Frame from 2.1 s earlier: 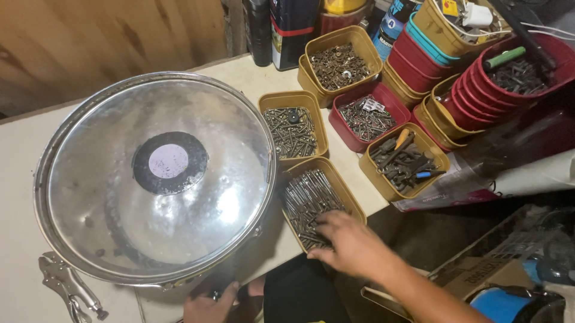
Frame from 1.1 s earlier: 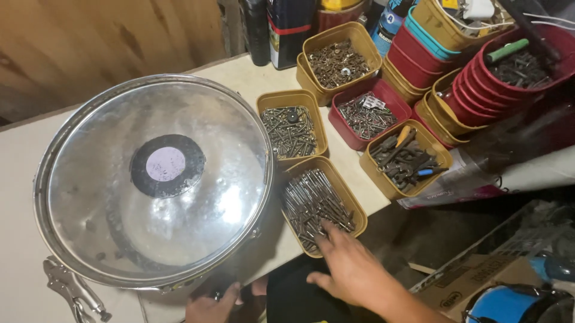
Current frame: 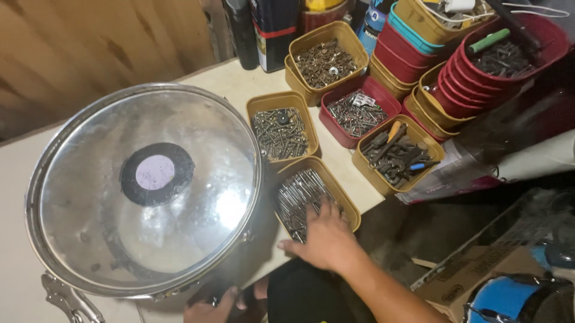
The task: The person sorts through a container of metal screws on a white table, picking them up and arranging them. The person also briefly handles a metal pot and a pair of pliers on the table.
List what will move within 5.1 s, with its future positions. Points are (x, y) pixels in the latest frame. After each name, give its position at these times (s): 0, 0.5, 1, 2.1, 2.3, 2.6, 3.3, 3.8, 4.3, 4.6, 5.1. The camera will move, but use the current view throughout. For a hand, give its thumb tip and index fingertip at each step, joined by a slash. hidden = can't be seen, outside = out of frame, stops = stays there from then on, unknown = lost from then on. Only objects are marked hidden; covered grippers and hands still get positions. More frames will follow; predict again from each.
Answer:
left hand: (235, 284)/(218, 321) (233, 287)/(221, 301) (233, 286)/(216, 309) (233, 286)/(228, 283) (232, 287)/(225, 283) (233, 286)/(227, 285) (233, 285)/(226, 282) (233, 286)/(226, 285) (235, 284)/(216, 305) (237, 282)/(219, 313) (238, 280)/(224, 300)
right hand: (279, 246)/(310, 204) (276, 255)/(309, 208) (286, 252)/(309, 222) (276, 272)/(299, 228) (271, 279)/(296, 231) (260, 296)/(278, 241) (287, 258)/(299, 224) (276, 260)/(294, 213) (302, 198)/(303, 189) (304, 193)/(306, 192) (307, 193)/(308, 190)

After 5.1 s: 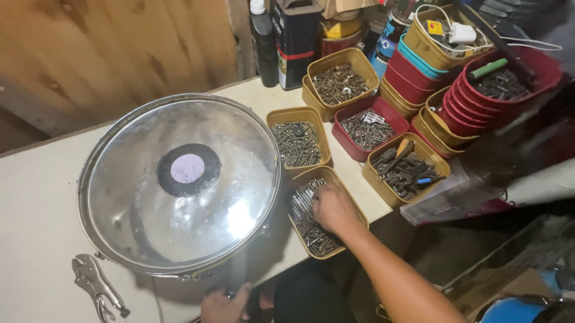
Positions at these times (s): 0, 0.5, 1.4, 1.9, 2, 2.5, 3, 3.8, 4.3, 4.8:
metal screw (drum tension rod): (229, 293) (298, 258) (162, 310) outside outside outside hidden hidden hidden hidden
small metal screw: hidden (357, 209) (338, 197) (345, 198) (344, 198) (342, 198) (340, 201) (338, 203) stops
left hand: (248, 282)/(232, 303) (312, 255)/(310, 254) outside outside/(72, 317) outside/(72, 318) outside/(78, 314) outside/(75, 315) (37, 270)/(59, 269) unknown
right hand: (318, 201)/(319, 198) (352, 210)/(350, 203) (330, 200)/(330, 194) (335, 199)/(337, 192) (334, 200)/(338, 193) (333, 200)/(333, 193) (330, 204)/(332, 198) (329, 207)/(328, 198) (328, 207)/(326, 201) (328, 209)/(326, 202)

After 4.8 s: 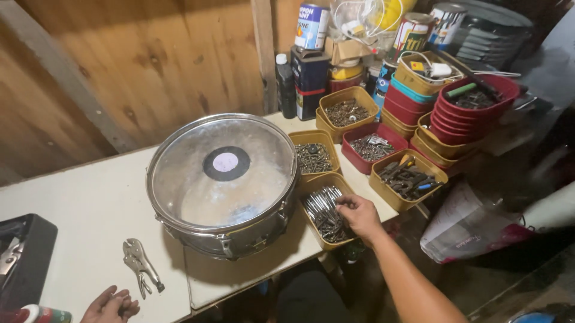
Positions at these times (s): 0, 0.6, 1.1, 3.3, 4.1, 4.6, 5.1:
right hand: (337, 206)/(335, 201) (337, 206)/(336, 200) (339, 205)/(338, 200) (355, 228)/(354, 226) (348, 220)/(354, 208) (292, 231)/(302, 221) (283, 233)/(291, 227)

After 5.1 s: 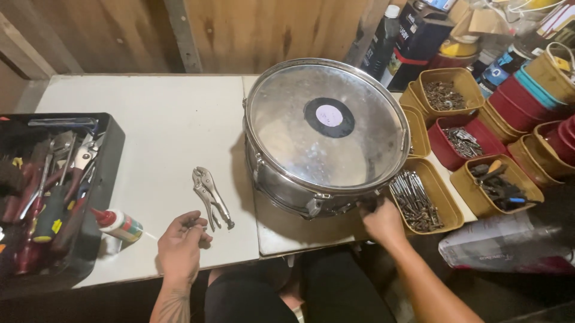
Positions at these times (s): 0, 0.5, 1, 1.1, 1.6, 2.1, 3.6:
right hand: (361, 205)/(367, 201) (358, 206)/(365, 206) (360, 205)/(363, 201) (360, 206)/(364, 201) (368, 229)/(360, 219) (349, 232)/(350, 235) (334, 199)/(337, 189)

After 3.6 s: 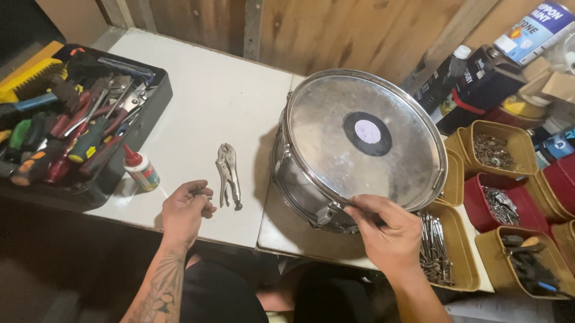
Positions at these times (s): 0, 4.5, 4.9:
metal screw (drum tension rod): (199, 196) hidden (218, 196)
left hand: (203, 201)/(207, 185) (209, 200)/(208, 205) (213, 203)/(217, 188)
right hand: (346, 211)/(352, 202) (403, 243)/(405, 241) (410, 242)/(412, 237)

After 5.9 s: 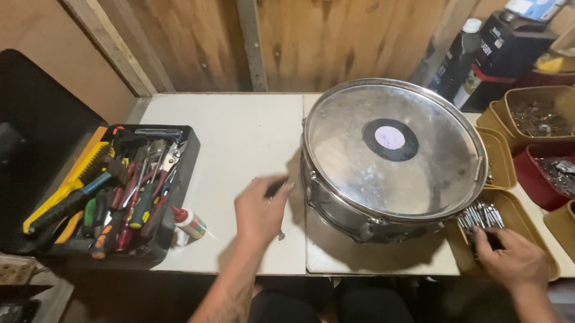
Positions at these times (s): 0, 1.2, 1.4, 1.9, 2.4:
left hand: (289, 187)/(286, 177) (302, 159)/(301, 157) (301, 163)/(303, 152) (322, 170)/(301, 170) (315, 173)/(305, 172)

